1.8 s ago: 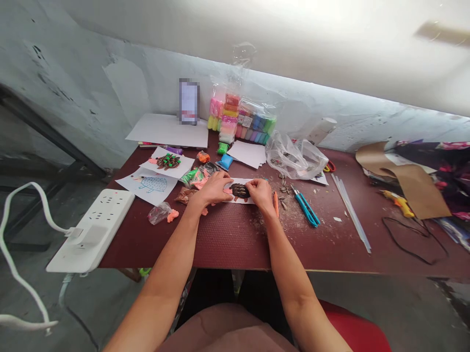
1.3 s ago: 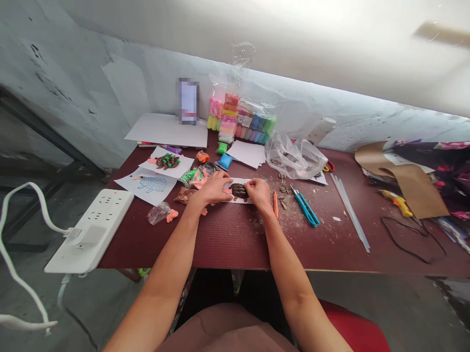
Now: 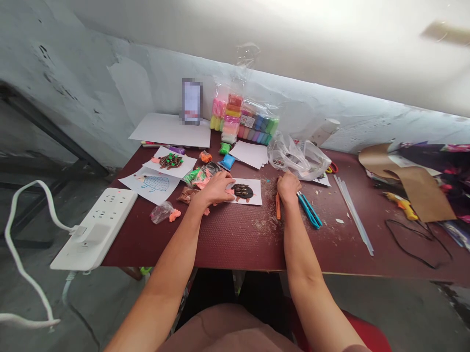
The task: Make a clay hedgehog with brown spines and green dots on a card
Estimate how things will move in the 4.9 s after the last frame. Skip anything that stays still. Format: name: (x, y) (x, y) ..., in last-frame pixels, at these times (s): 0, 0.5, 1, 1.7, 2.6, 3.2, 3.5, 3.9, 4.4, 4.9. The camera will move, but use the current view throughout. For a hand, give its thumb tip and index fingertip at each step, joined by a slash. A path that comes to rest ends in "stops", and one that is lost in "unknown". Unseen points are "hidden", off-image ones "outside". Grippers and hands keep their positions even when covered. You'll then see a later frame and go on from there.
short brown twig: hidden (263, 187) (248, 196) (246, 197) (244, 195) (244, 196) (244, 195) (246, 194) (246, 194) hidden
right hand: (280, 177)/(282, 177) (265, 186)/(263, 186) (250, 197)/(247, 199) (250, 196)/(247, 200) (248, 196)/(246, 200) (248, 196)/(244, 200) (248, 193)/(247, 200) (250, 193)/(247, 197) (250, 193)/(246, 196) (277, 183)/(275, 182)

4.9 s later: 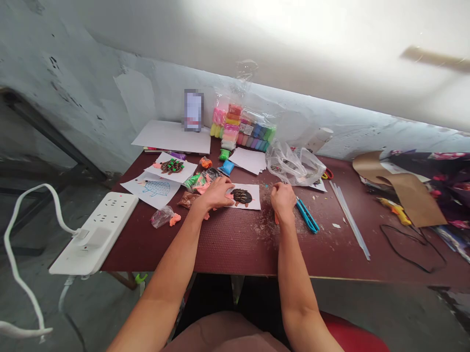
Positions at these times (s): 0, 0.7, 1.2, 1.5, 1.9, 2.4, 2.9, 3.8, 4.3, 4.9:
short brown twig: hidden hidden (276, 181) (256, 186) (251, 191) (249, 192) (247, 192) hidden hidden hidden
right hand: (275, 188)/(273, 188) (279, 189)/(280, 189) (276, 184)/(274, 184) (257, 188)/(254, 187) (254, 192)/(251, 192) (254, 192)/(250, 196) (250, 192)/(248, 197) (255, 191)/(252, 194) (277, 191)/(277, 189) (280, 190)/(280, 190)

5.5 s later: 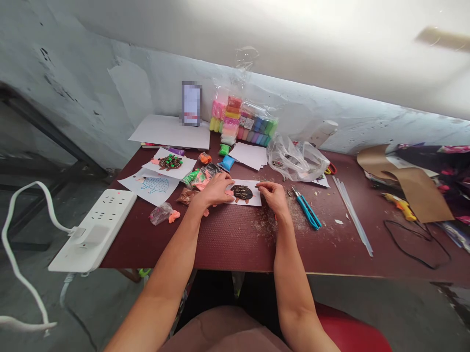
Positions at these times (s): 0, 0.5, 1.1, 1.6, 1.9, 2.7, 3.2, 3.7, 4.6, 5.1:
short brown twig: (256, 187) (250, 190) (248, 191) (247, 190) hidden hidden hidden hidden hidden hidden
short brown twig: hidden hidden hidden hidden hidden (281, 197) (268, 185) (252, 186) stops
right hand: (259, 187)/(256, 187) (253, 191)/(250, 194) (252, 192)/(248, 195) (251, 192)/(247, 195) (261, 190)/(257, 193) (283, 200)/(280, 198) (270, 187)/(267, 187) (253, 186)/(252, 187) (253, 190)/(252, 195) (252, 188)/(251, 193)

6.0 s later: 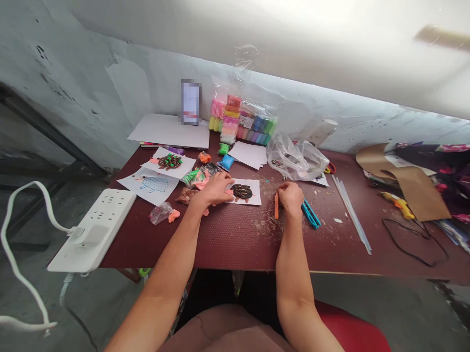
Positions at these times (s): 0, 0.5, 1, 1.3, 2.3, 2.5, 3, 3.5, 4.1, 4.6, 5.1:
short brown twig: hidden hidden (268, 183) (260, 186) (251, 190) (250, 190) (249, 189) hidden hidden hidden hidden
right hand: (282, 190)/(278, 188) (283, 188)/(281, 188) (269, 186)/(267, 184) (259, 189)/(259, 190) (254, 189)/(250, 193) (254, 189)/(251, 193) (253, 189)/(250, 193) (278, 193)/(274, 192) (281, 193)/(280, 193) (261, 192)/(259, 195) (257, 193)/(253, 197)

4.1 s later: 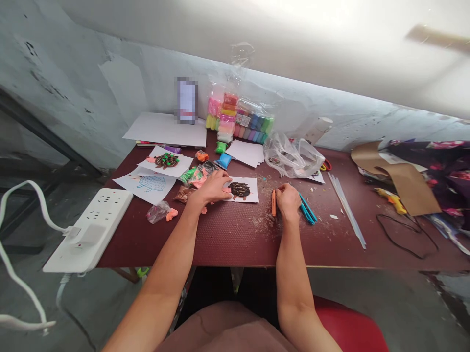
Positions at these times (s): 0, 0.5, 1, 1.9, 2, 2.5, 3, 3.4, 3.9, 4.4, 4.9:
short brown twig: hidden hidden hidden hidden hidden hidden (279, 196) (263, 192) (250, 196) (248, 194) (247, 194)
right hand: (279, 191)/(278, 191) (259, 190)/(257, 193) (255, 191)/(252, 195) (252, 190)/(248, 194) (252, 189)/(248, 193) (280, 196)/(277, 195) (280, 197)/(278, 199) (263, 192)/(259, 191) (251, 194)/(250, 196) (250, 193)/(247, 197) (250, 194)/(246, 199)

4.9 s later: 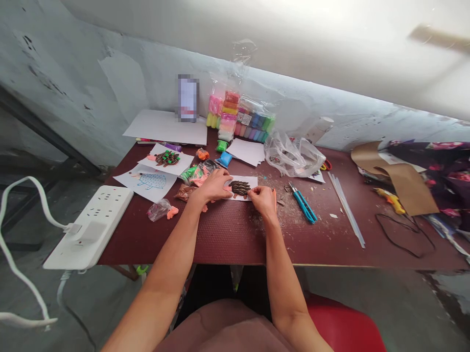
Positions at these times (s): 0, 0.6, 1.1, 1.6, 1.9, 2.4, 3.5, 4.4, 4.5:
short brown twig: hidden hidden hidden (284, 195) (257, 195) (249, 195) (246, 194) hidden hidden
right hand: (250, 192)/(247, 197) (255, 191)/(254, 195) (280, 200)/(278, 201) (282, 196)/(278, 199) (260, 192)/(260, 197) (251, 194)/(248, 197) (249, 193)/(246, 197) (279, 196)/(277, 195) (284, 199)/(282, 195)

